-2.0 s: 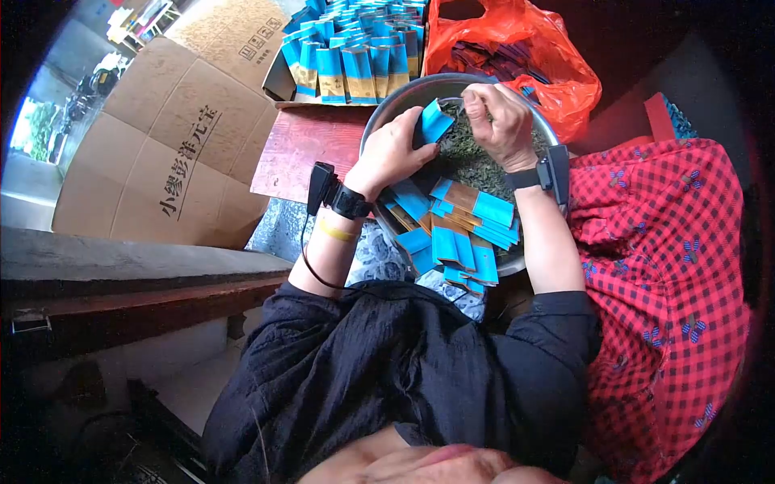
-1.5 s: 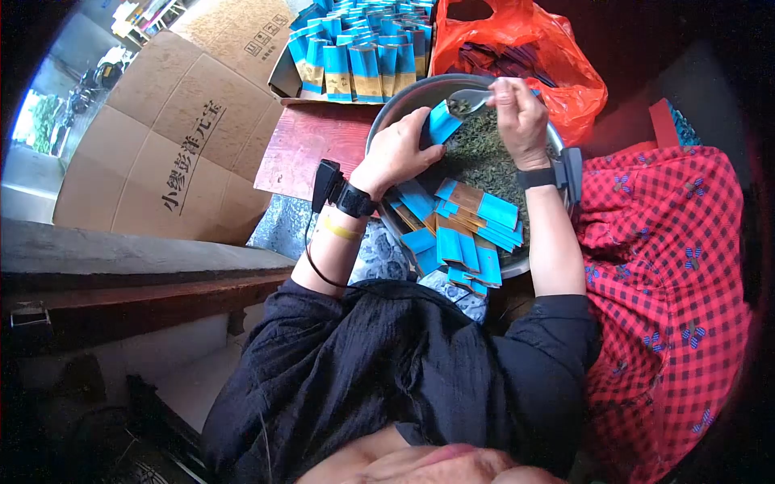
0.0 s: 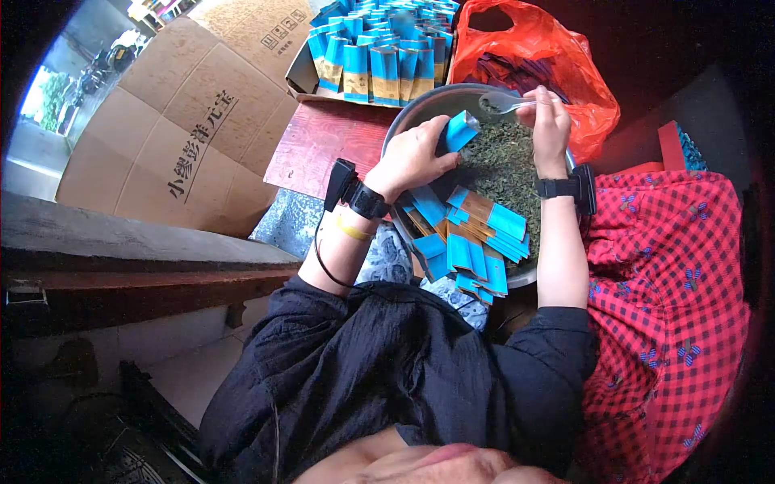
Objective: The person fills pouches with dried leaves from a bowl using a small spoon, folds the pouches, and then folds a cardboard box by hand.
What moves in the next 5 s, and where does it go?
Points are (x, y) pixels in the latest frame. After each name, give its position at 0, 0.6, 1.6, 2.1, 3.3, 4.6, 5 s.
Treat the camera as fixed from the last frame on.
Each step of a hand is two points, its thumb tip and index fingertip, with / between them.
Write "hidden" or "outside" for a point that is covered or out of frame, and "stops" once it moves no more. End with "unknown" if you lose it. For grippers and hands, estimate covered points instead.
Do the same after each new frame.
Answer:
small clear plastic spoon: (504, 104) (475, 156) (475, 156) (475, 156) (475, 156) hidden hidden
blue and gold pouch: (458, 132) (458, 132) (459, 139) (462, 140) (461, 127) (466, 149) (463, 131)
left hand: (458, 159)/(449, 120) (458, 156)/(448, 116) (448, 161)/(452, 130) (451, 164)/(453, 136) (452, 147)/(451, 133) (453, 144)/(448, 143) (445, 126)/(446, 127)
right hand: (537, 89)/(522, 96) (497, 119)/(487, 113) (467, 153)/(458, 133) (464, 150)/(459, 142) (471, 126)/(475, 122) (470, 138)/(488, 147) (465, 133)/(469, 116)

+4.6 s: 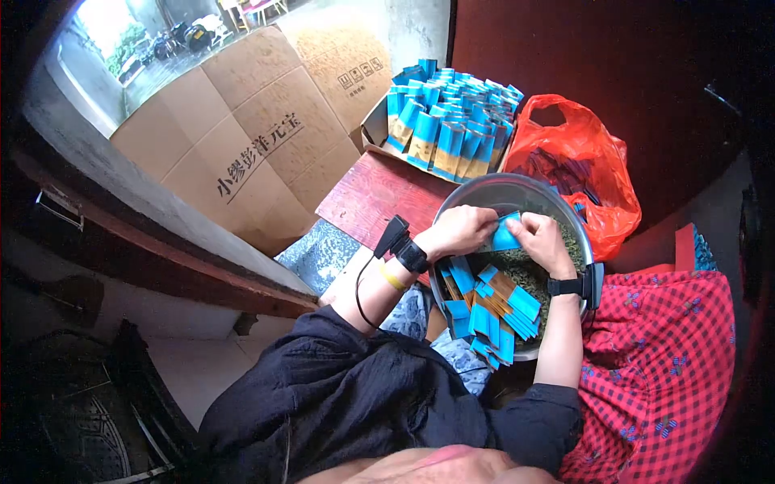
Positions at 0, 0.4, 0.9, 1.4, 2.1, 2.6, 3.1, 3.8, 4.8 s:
blue and gold pouch: (505, 234) (506, 217) (504, 215) (502, 225) (499, 228) (499, 217) (497, 221) (507, 207) (508, 207)
left hand: (495, 227)/(490, 224) (493, 210)/(493, 210) (496, 217)/(495, 213) (498, 222)/(494, 219) (495, 215)/(487, 220) (491, 202)/(488, 213) (492, 207)/(490, 216) (492, 207)/(494, 198) (494, 210)/(493, 186)
right hand: (511, 224)/(523, 235) (508, 219)/(514, 205) (505, 225)/(506, 219) (508, 223)/(508, 224) (509, 215)/(511, 214) (504, 224)/(507, 228) (507, 217)/(514, 224) (521, 209)/(525, 213) (522, 212)/(525, 211)

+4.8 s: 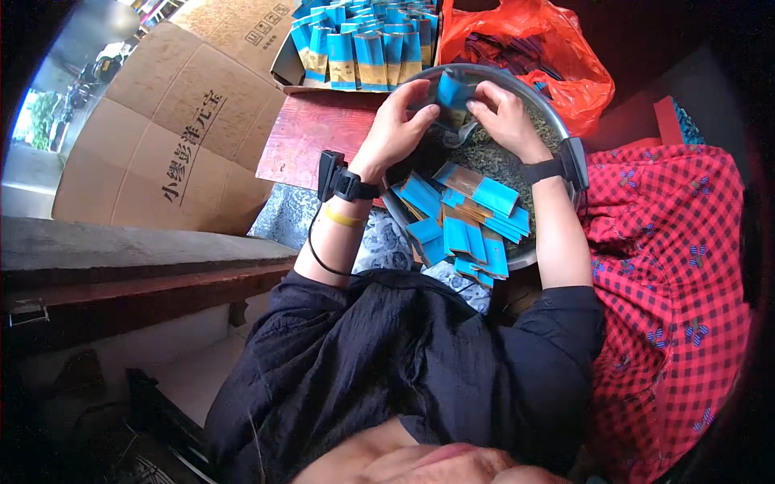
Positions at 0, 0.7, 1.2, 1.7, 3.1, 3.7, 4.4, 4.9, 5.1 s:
blue and gold pouch: (453, 100) (452, 102) (453, 101) (453, 106) (447, 111) (450, 116) (452, 115) (455, 129) (453, 124)
left hand: (437, 108)/(428, 83) (436, 111)/(429, 87) (439, 113)/(436, 93) (438, 114)/(436, 95) (441, 116)/(440, 109) (439, 118)/(438, 117) (437, 118)/(438, 114) (439, 124)/(440, 121) (434, 117)/(437, 116)
right hand: (472, 103)/(475, 101) (472, 106)/(473, 100) (472, 106)/(473, 99) (472, 109)/(472, 103) (465, 110)/(459, 106) (456, 121)/(454, 107) (459, 117)/(455, 96) (452, 150)/(454, 141) (450, 144)/(451, 135)

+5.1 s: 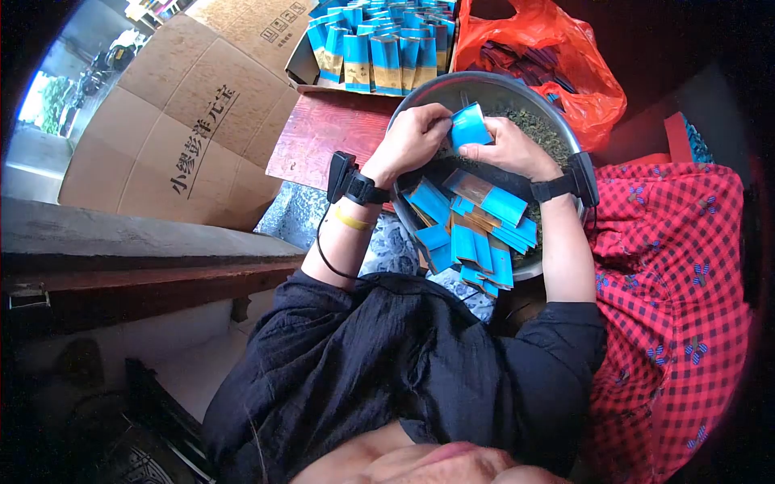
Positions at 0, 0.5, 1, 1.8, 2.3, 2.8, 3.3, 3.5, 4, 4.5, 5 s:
blue and gold pouch: (466, 132) (468, 136) (471, 135) (465, 131) (459, 131) (452, 121) (448, 120) (449, 125) stops
left hand: (448, 123)/(451, 122) (452, 134)/(452, 130) (453, 129)/(453, 126) (450, 122)/(451, 122) (456, 126)/(455, 125) (448, 116)/(450, 111) (449, 115)/(454, 107) (453, 119)/(454, 114) (450, 123)/(452, 121) (448, 116)/(450, 110) (452, 120)/(455, 116)
right hand: (462, 152)/(463, 143) (464, 159)/(468, 150) (475, 122)/(496, 125) (476, 118)/(494, 125) (468, 119)/(477, 116) (461, 126)/(460, 113) (460, 124)/(465, 116) (465, 123)/(465, 120) (459, 128)/(465, 135) (452, 144)/(452, 142) (452, 139)/(453, 140)

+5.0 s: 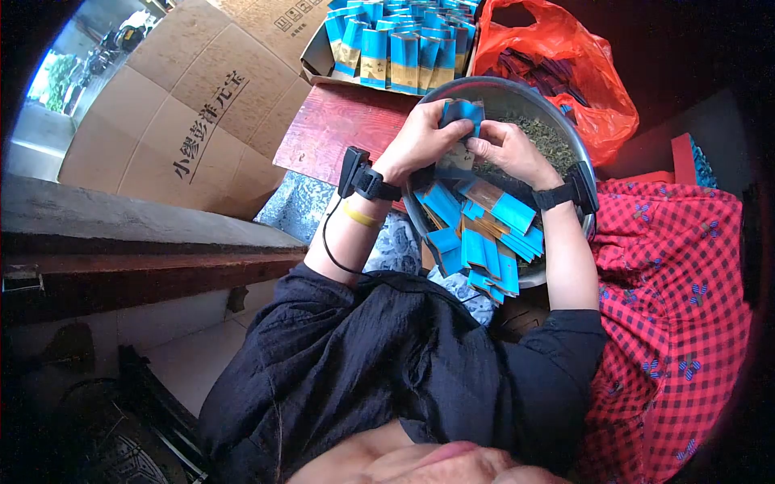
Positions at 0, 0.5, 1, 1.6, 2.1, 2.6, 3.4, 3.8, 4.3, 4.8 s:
small clear plastic spoon: hidden hidden hidden hidden (488, 140) (488, 140) (483, 111) (483, 107) (480, 125) (486, 126)
blue and gold pouch: (460, 131) (470, 125) (469, 129) (474, 136) (455, 79) (399, 68) (409, 62) stops
blue and gold pouch: (496, 202) (496, 202) (496, 202) (496, 202) (496, 202) (496, 202) (505, 192) (483, 166) (460, 118) (459, 115)
left hand: (470, 124)/(473, 121) (466, 110)/(466, 110) (464, 112)/(463, 117) (472, 125)/(469, 130) (434, 65)/(431, 77) (386, 59)/(367, 45) (482, 167)/(477, 122) (475, 165)/(505, 147) (466, 139)/(470, 130) (469, 142)/(463, 134)
right hand: (468, 143)/(468, 144) (480, 127)/(484, 136) (482, 120)/(482, 133) (483, 123)/(480, 119) (494, 110)/(486, 109) (485, 123)/(481, 122) (483, 147)/(483, 144) (476, 135)/(469, 132) (474, 138)/(489, 129) (485, 127)/(487, 126)

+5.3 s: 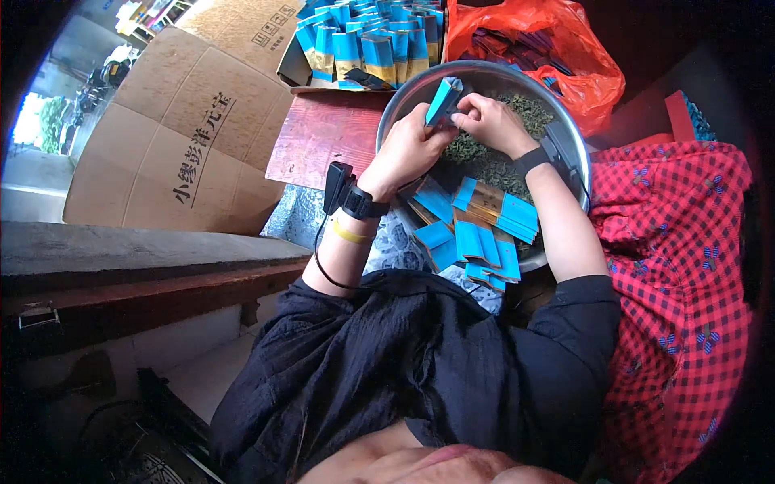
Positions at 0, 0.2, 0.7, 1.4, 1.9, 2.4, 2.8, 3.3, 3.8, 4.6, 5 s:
small clear plastic spoon: (465, 104) (465, 101) (465, 95) (456, 116) (446, 127) (497, 85) (506, 79) (474, 92) (490, 80) (470, 114) (496, 87)
blue and gold pouch: (442, 104) (446, 107) (436, 99) (435, 99) (428, 96) (440, 103) (450, 112) (451, 114) (444, 109) (448, 114) (449, 124)
left hand: (454, 132)/(441, 123) (452, 134)/(442, 128) (448, 126)/(439, 116) (446, 124)/(444, 114) (435, 115)/(434, 109) (442, 131)/(439, 112) (447, 136)/(438, 110) (466, 139)/(437, 111) (461, 131)/(442, 109) (460, 139)/(443, 108) (460, 144)/(440, 110)
right hand: (459, 119)/(462, 112) (448, 132)/(452, 118) (444, 113)/(444, 104) (462, 92)/(455, 105) (450, 114)/(445, 118) (514, 59)/(500, 75) (524, 55)/(506, 69) (479, 81)/(474, 87) (520, 71)/(517, 67) (471, 95)/(471, 110) (512, 61)/(502, 78)

